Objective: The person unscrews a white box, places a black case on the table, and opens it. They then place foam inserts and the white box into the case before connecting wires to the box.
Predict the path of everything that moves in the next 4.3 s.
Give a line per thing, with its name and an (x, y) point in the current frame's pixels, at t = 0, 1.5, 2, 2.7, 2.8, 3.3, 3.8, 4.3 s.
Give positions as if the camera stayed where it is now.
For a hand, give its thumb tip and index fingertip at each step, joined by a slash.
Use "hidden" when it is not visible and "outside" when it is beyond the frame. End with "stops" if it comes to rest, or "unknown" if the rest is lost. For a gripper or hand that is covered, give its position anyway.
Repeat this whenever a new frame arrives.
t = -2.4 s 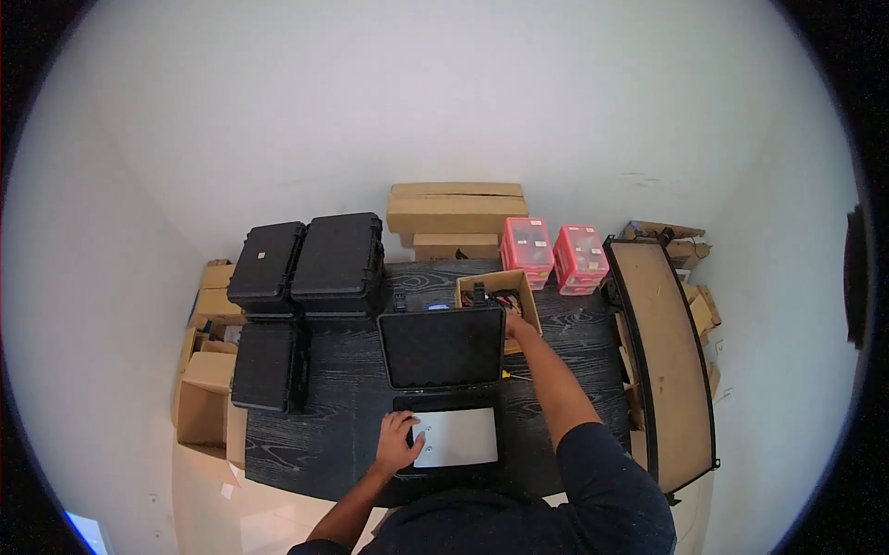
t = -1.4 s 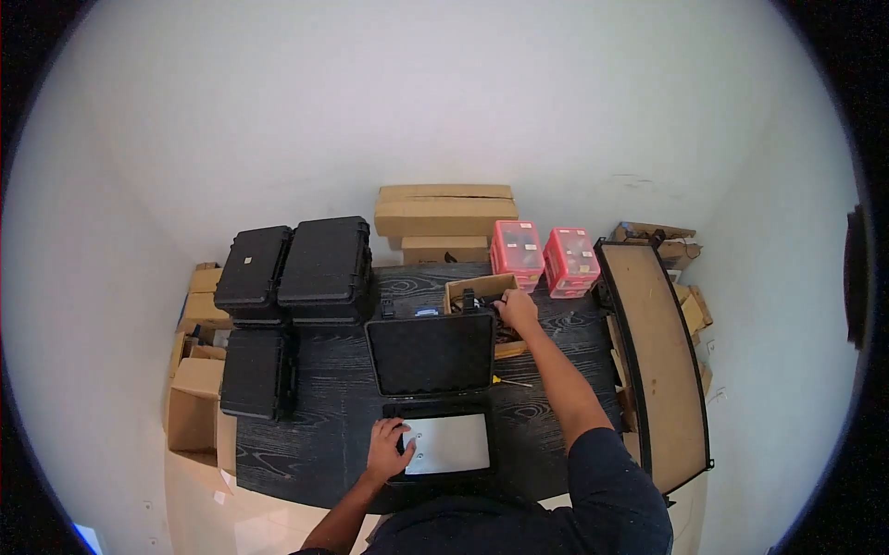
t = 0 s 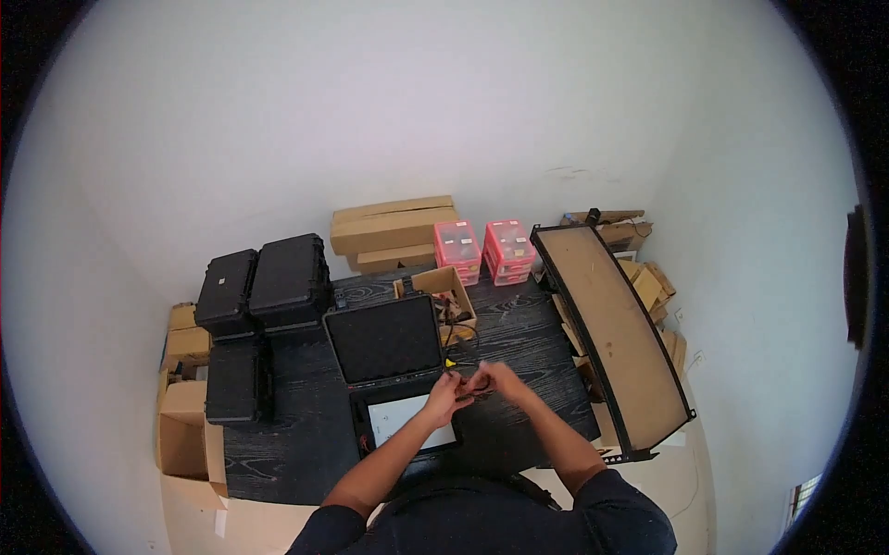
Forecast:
black cable with red alligator clip: (468, 380) (463, 341) (504, 361) (506, 383) (503, 379) (491, 383) (483, 377) (476, 384)
left hand: (458, 372)/(463, 376) (458, 381)/(465, 385) (485, 407)/(494, 400) (486, 425)/(485, 430) (486, 424)/(486, 430) (483, 427)/(487, 430) (471, 406)/(471, 398) (446, 386)/(443, 388)
right hand: (482, 361)/(479, 384) (447, 278)/(444, 282) (484, 325)/(487, 329) (509, 333)/(504, 338) (505, 343)/(502, 351) (509, 372)/(513, 370) (496, 344)/(491, 342) (496, 367)/(497, 365)

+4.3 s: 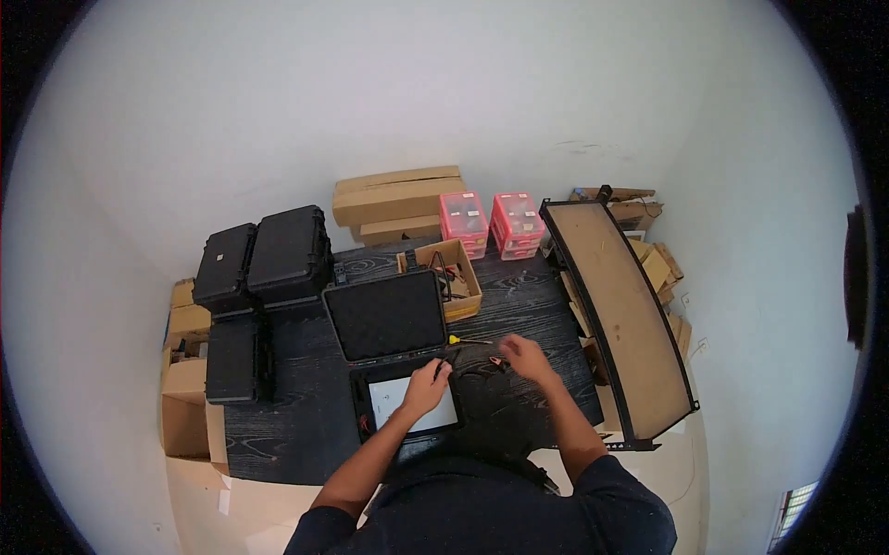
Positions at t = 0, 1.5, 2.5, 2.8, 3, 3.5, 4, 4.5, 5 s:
black cable with red alligator clip: (481, 365) (474, 356) (478, 351) (476, 350) (475, 351) (473, 345) (464, 360) (464, 365) (440, 362)
left hand: (449, 367)/(446, 368) (452, 386)/(456, 393) (457, 394)/(464, 404) (457, 397)/(464, 404) (457, 397)/(465, 404) (457, 369)/(474, 382) (430, 333)/(445, 321) (449, 353)/(460, 386) (400, 330)/(422, 320)
right hand: (502, 347)/(503, 345) (471, 283)/(474, 272) (503, 299)/(508, 285) (502, 297)/(508, 285) (491, 276)/(493, 264) (453, 345)/(439, 347) (458, 393)/(457, 387) (467, 357)/(464, 354) (448, 381)/(445, 376)

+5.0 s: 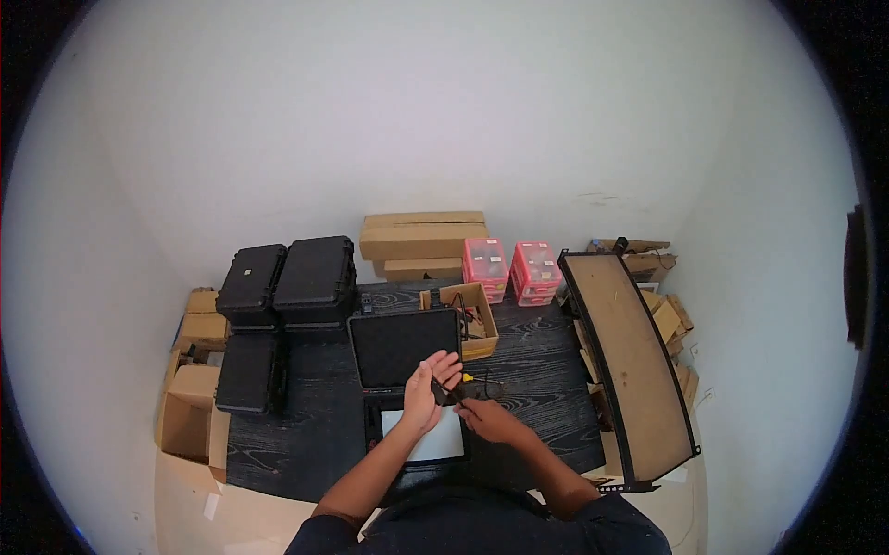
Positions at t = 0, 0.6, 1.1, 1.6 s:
black cable with red alligator clip: (456, 394) (469, 417) (458, 405) (456, 397)
left hand: (422, 360)/(443, 353) (472, 391)/(476, 423) (445, 370)/(456, 392) (458, 382)/(453, 393)
right hand: (461, 413)/(458, 408) (480, 397)/(478, 391) (471, 393)/(462, 387) (463, 414)/(462, 410)

